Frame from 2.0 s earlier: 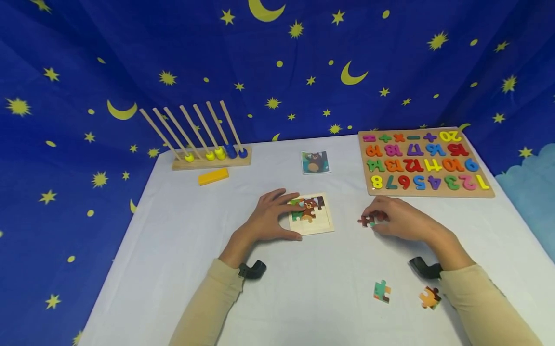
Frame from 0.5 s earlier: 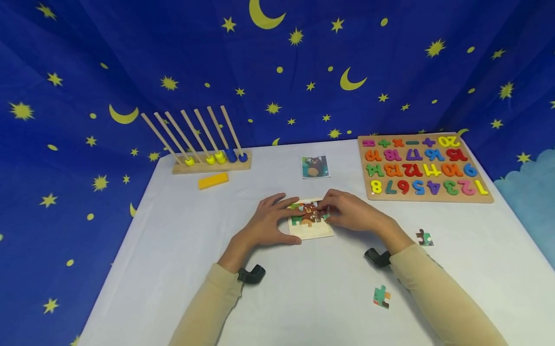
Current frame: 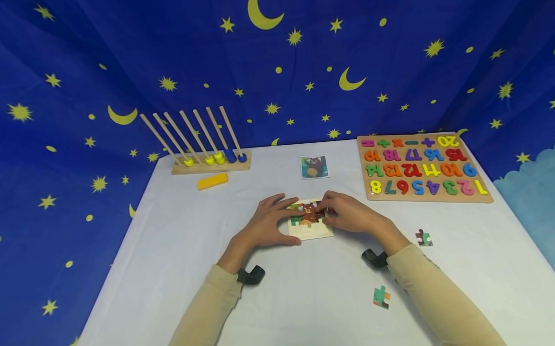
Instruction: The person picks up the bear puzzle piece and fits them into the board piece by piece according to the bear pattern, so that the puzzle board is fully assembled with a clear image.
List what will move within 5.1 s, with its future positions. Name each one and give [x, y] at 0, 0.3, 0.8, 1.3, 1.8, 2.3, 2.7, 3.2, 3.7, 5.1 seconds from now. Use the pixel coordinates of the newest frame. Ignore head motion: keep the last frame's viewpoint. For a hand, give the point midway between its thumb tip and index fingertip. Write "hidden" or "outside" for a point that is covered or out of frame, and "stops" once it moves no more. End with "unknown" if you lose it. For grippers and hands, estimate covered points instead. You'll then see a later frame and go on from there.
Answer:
teal and dark brown corner puzzle piece: [424, 237] [424, 237] [424, 237] [424, 237] [424, 237] [424, 237] [424, 238] [425, 241] [420, 236] [362, 220]
right hand: [317, 217] [317, 218] [317, 219] [335, 209] [371, 211] [400, 219] [415, 231] [419, 242] [412, 237] [356, 222]

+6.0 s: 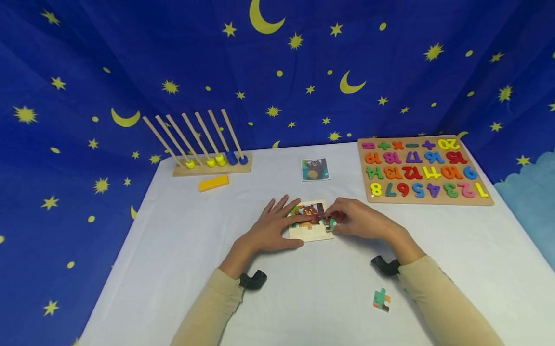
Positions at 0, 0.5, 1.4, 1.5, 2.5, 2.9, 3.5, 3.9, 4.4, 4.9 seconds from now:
right hand: [327, 225] [321, 227] [322, 228] [323, 226] [327, 233] [329, 233] [328, 237] [330, 237] [334, 234] [360, 225]

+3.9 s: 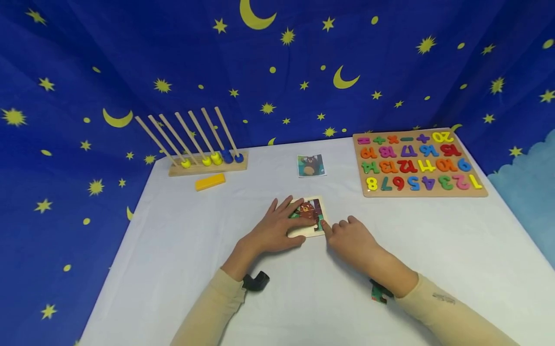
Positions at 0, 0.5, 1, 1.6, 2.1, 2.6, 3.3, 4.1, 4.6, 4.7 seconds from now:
orange and brown puzzle piece: hidden [426, 299] [426, 299] [426, 299] [426, 299] [426, 299] [422, 293] [388, 246] [362, 233] [357, 230]
right hand: [327, 233] [331, 230] [356, 221] [385, 240] [405, 266] [423, 292] [420, 293] [390, 249] [365, 235] [361, 232]

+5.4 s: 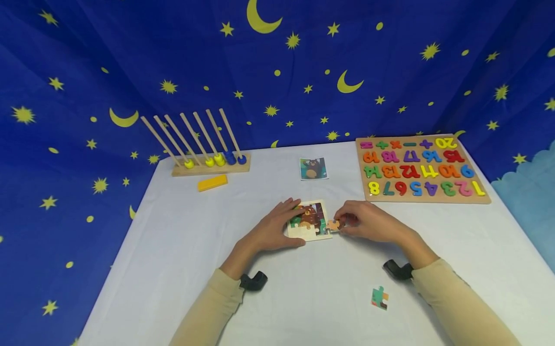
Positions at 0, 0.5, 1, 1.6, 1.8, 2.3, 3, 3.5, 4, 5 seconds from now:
orange and brown puzzle piece: [333, 226] [321, 227] [317, 228] [309, 228] stops
right hand: [336, 228] [323, 227] [321, 229] [310, 230] [308, 229] [313, 231] [315, 233] [317, 232] [349, 244] [377, 303]

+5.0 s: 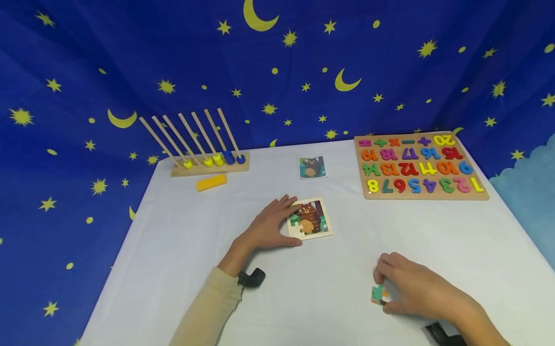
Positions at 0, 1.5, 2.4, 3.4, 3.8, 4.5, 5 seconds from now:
green puzzle piece with orange edge: [379, 294] [338, 235] [307, 231] [298, 228] stops
right hand: [377, 301] [337, 237] [306, 232] [301, 227] stops

